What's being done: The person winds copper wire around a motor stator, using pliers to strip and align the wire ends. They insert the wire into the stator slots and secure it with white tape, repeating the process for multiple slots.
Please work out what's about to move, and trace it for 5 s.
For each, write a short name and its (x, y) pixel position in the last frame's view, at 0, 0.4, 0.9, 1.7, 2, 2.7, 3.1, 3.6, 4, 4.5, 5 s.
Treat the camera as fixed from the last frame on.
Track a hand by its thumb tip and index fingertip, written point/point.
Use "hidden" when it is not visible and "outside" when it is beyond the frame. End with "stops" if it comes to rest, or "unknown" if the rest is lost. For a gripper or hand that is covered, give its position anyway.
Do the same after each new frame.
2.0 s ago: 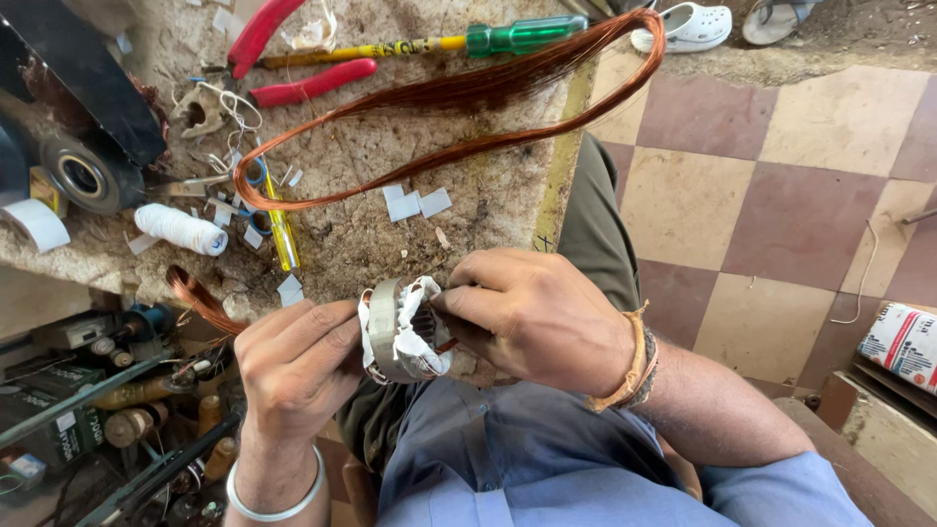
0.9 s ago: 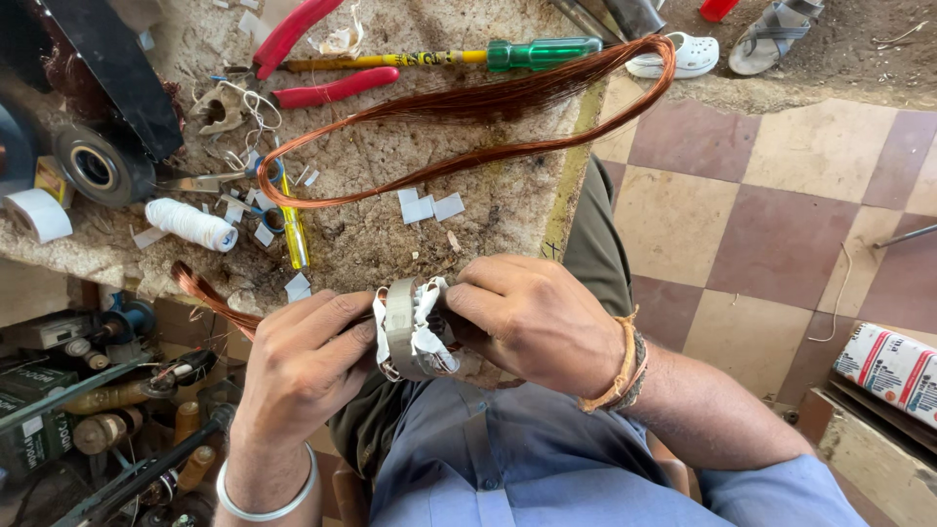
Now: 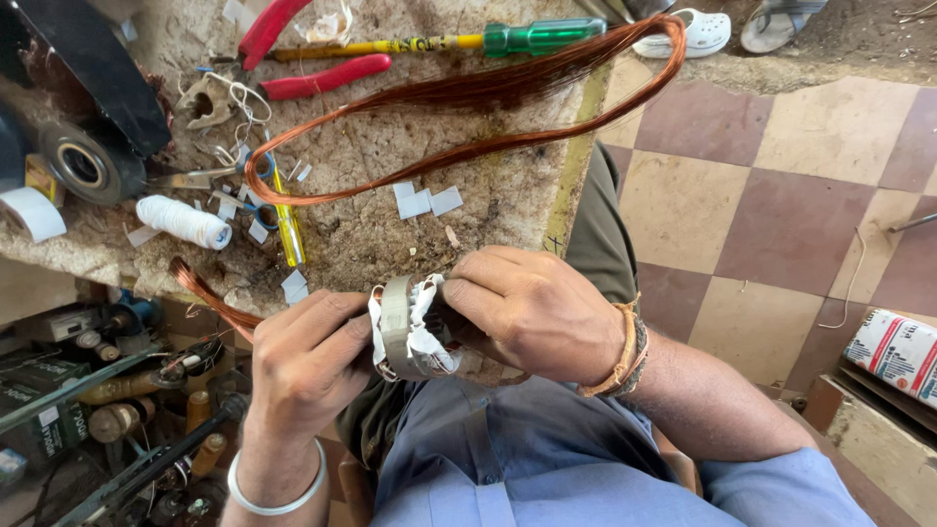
motor stator with white tape: (408, 328) (407, 332) (395, 333) (425, 323) (423, 323) (428, 321) (426, 322) (428, 321) (417, 323) (406, 328) (415, 327)
smaller copper wire coil: (221, 306) (209, 319) (211, 324) (282, 285) (290, 278) (290, 282) (289, 277) (296, 278) (247, 296) (221, 305) (249, 308)
left hand: (369, 339)/(376, 311) (365, 346)/(366, 319) (356, 349)/(349, 349) (351, 345)/(344, 342) (356, 352)/(350, 342) (352, 338)/(343, 334) (350, 339)/(340, 337) (358, 329)/(346, 324) (355, 328)/(347, 323) (388, 311)/(370, 294) (407, 327)/(411, 264)
right hand: (463, 327)/(450, 294) (474, 330)/(449, 304) (455, 332)/(430, 305) (469, 305)/(450, 280) (452, 317)/(437, 286) (468, 306)/(452, 280) (473, 315)/(453, 283) (460, 314)/(453, 286) (450, 306)/(442, 286) (455, 335)/(450, 298) (485, 327)/(468, 308)

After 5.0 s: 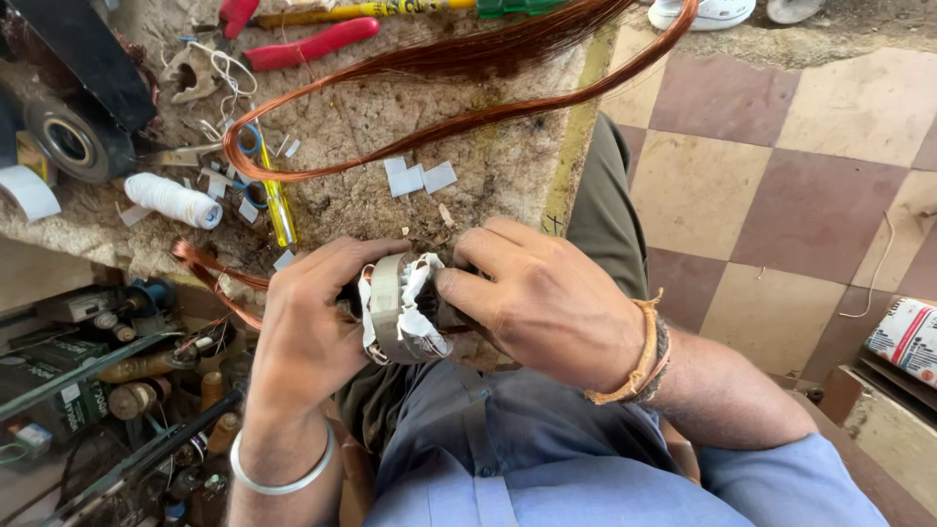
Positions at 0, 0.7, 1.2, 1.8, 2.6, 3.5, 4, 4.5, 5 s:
smaller copper wire coil: (227, 287) (223, 277) (222, 285) (213, 282) (217, 289) (281, 306) stops
left hand: (396, 309)/(399, 243) (371, 296)/(404, 243) (411, 305)/(403, 244) (376, 293)/(404, 245) (363, 295)/(385, 254) (250, 322)/(230, 279) (242, 274)/(229, 273) (213, 270)/(219, 268) (315, 419)/(270, 359)
right hand: (476, 310)/(458, 289) (443, 294)/(448, 269) (461, 330)/(444, 286) (437, 287)/(442, 271) (517, 271)/(471, 255) (490, 322)/(438, 316) (443, 296)/(416, 305) (531, 281)/(530, 285) (359, 418)/(295, 409)

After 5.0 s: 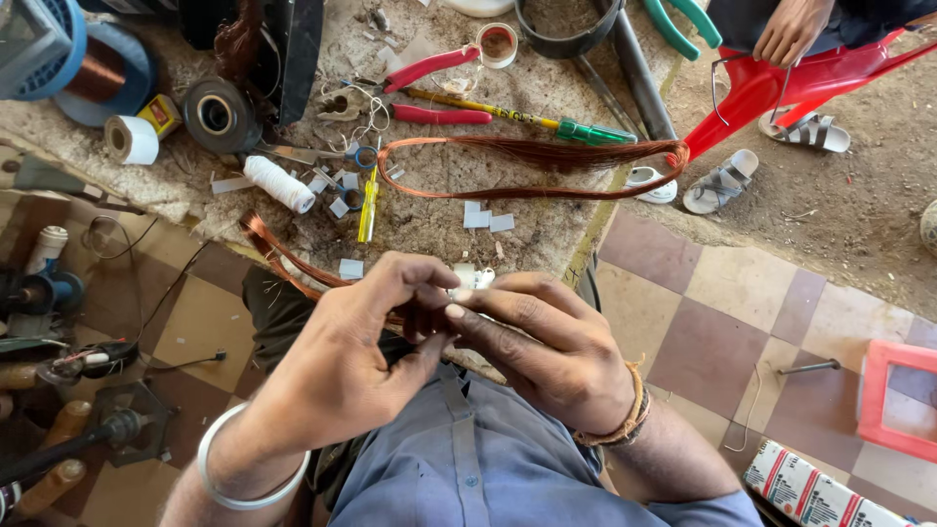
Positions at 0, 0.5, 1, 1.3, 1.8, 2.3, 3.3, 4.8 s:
small white insulation paper piece: (451, 296) (505, 353) (534, 378) (539, 393) (544, 345) hidden hidden hidden
left hand: (441, 336)/(442, 277) (490, 367)/(493, 322) (520, 384)/(527, 358) (529, 390)/(528, 377) (513, 379)/(508, 361) (504, 342)/(471, 276) (488, 330)/(468, 267) (491, 328)/(469, 268)
right hand: (472, 343)/(462, 308) (505, 363)/(509, 326) (528, 386)/(541, 356) (532, 402)/(548, 376) (549, 348)/(556, 336) (528, 307)/(519, 279) (527, 310)/(516, 277) (521, 314)/(514, 290)

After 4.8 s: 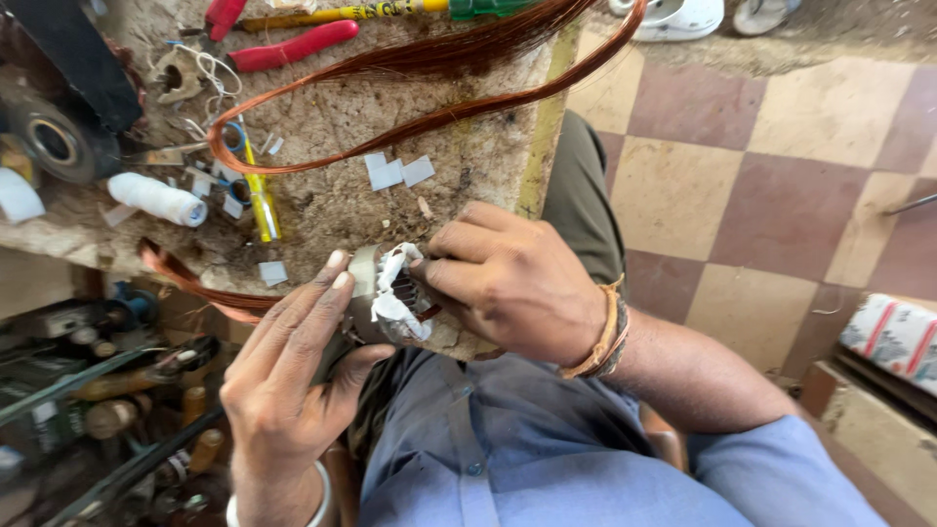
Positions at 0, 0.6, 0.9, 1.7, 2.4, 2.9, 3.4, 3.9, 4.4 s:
right hand: (447, 298)/(425, 273) (439, 296)/(427, 266) (446, 299)/(427, 272) (458, 295)/(430, 266) (435, 293)/(429, 260) (443, 295)/(424, 261) (421, 278)/(430, 267) (443, 316)/(418, 274) (458, 333)/(403, 275)

